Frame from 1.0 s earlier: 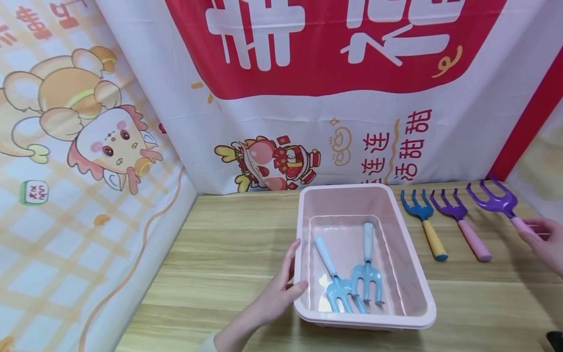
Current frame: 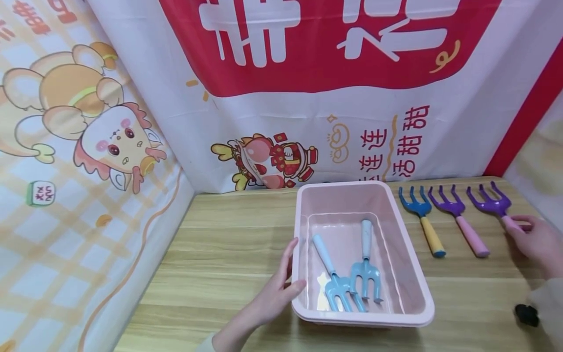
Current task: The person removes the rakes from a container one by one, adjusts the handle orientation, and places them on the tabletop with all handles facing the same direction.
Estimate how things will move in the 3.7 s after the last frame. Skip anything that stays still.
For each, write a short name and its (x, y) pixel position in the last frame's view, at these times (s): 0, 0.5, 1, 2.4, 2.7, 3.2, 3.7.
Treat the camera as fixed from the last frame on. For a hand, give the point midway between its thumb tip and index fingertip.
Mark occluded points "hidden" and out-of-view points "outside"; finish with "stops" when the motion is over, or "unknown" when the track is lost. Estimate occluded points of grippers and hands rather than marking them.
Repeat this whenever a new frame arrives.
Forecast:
right hand: (508, 220) (506, 218) (503, 218) (433, 207) (404, 209) (359, 222) (344, 238)

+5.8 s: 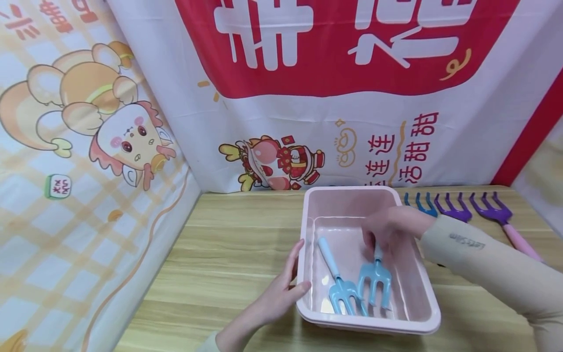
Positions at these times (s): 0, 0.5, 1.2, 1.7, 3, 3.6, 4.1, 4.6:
light blue rake with bent tines: (377, 263) (370, 254) (391, 232) (440, 219) (488, 284) (478, 296) (470, 304) (464, 305)
right hand: (370, 250) (372, 243) (399, 232) (441, 228) (488, 296) unknown

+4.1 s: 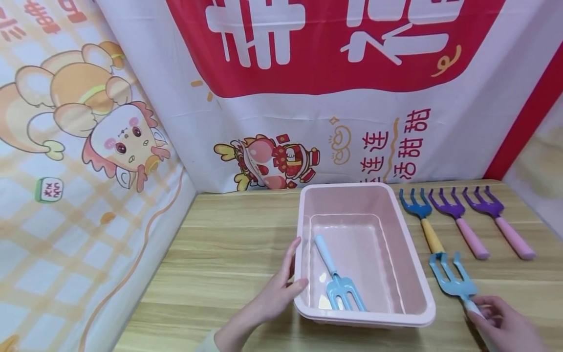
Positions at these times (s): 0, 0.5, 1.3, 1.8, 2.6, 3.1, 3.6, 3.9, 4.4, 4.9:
right hand: (464, 305) (454, 306) (442, 262) (410, 224) (348, 226) (328, 234) (319, 241) (321, 242) (314, 247) (315, 254)

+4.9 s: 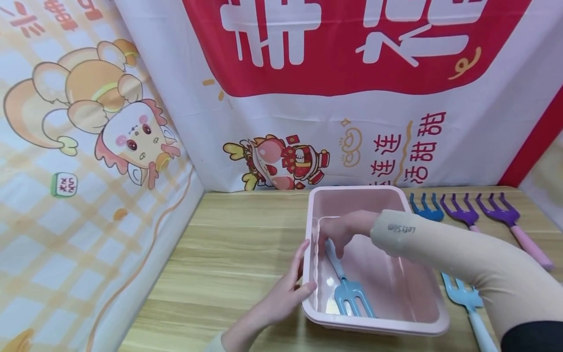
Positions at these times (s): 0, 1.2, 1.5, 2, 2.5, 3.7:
light blue fork-shaped rake: (343, 280) (344, 278) (344, 278) (346, 275) (351, 260) hidden
right hand: (323, 256) (332, 263) (332, 266) (337, 263) (346, 248) unknown

